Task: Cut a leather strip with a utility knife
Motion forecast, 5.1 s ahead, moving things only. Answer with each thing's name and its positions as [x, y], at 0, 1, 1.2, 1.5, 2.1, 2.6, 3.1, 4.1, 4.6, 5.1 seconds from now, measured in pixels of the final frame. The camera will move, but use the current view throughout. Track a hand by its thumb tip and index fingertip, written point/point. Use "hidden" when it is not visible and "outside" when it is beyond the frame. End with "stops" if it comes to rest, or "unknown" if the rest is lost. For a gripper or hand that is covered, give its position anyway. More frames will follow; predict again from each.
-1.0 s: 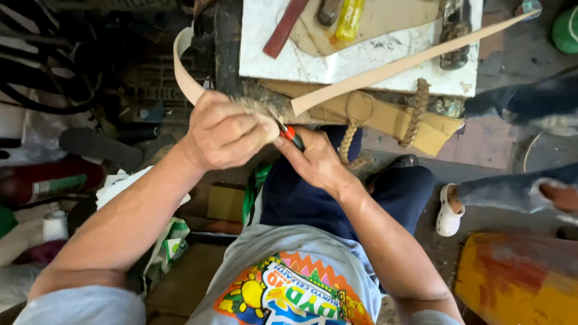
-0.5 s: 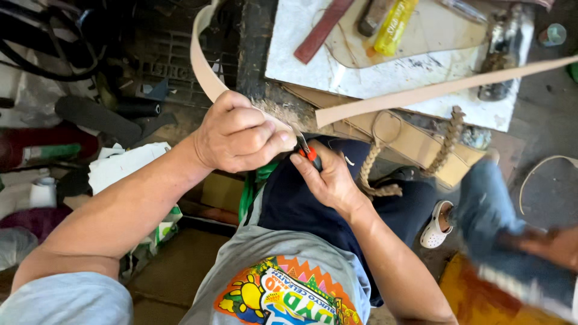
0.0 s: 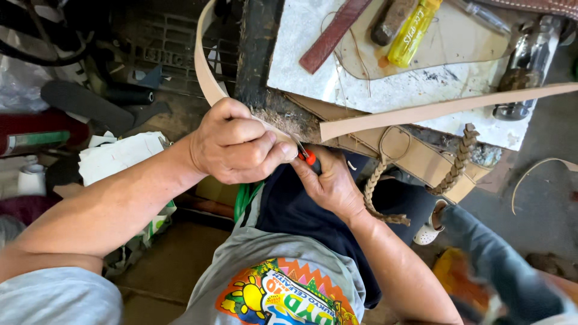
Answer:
tan leather strip with shaped tip: [202, 61] [183, 83] [197, 71] [189, 63] [193, 64] [194, 66] [390, 237] outside outside outside
red and black utility knife: [309, 157] [312, 161] [315, 164] [308, 170] [304, 171] [292, 148] [536, 192] hidden outside outside
left hand: [289, 141]/[285, 150] [278, 150]/[282, 153] [280, 154]/[281, 156] [275, 157]/[271, 155] [271, 159]/[270, 156] [270, 159]/[267, 157] outside/[481, 277] outside unknown
right hand: [296, 157]/[305, 166] [293, 160]/[305, 174] [297, 161]/[304, 171] [297, 169]/[304, 167] [299, 170]/[307, 168] [283, 155]/[291, 155] [441, 226]/[418, 194] unknown

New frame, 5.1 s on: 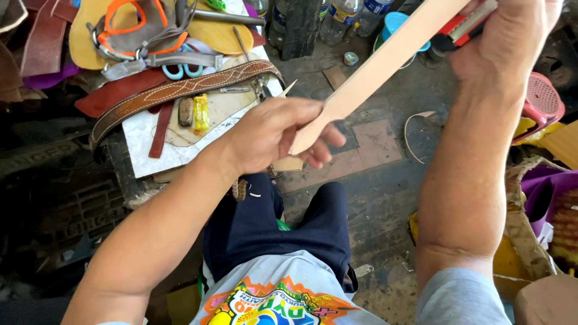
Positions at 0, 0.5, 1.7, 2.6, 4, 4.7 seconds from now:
tan leather strip with shaped tip: [383, 63] [343, 82] [234, 132] outside outside outside
red and black utility knife: [470, 20] [424, 23] [178, 83] stops
left hand: [317, 108]/[341, 130] [282, 161]/[296, 135] [235, 156]/[247, 139] outside outside outside
right hand: outside outside/[407, 1] [235, 94]/[234, 70] outside outside outside

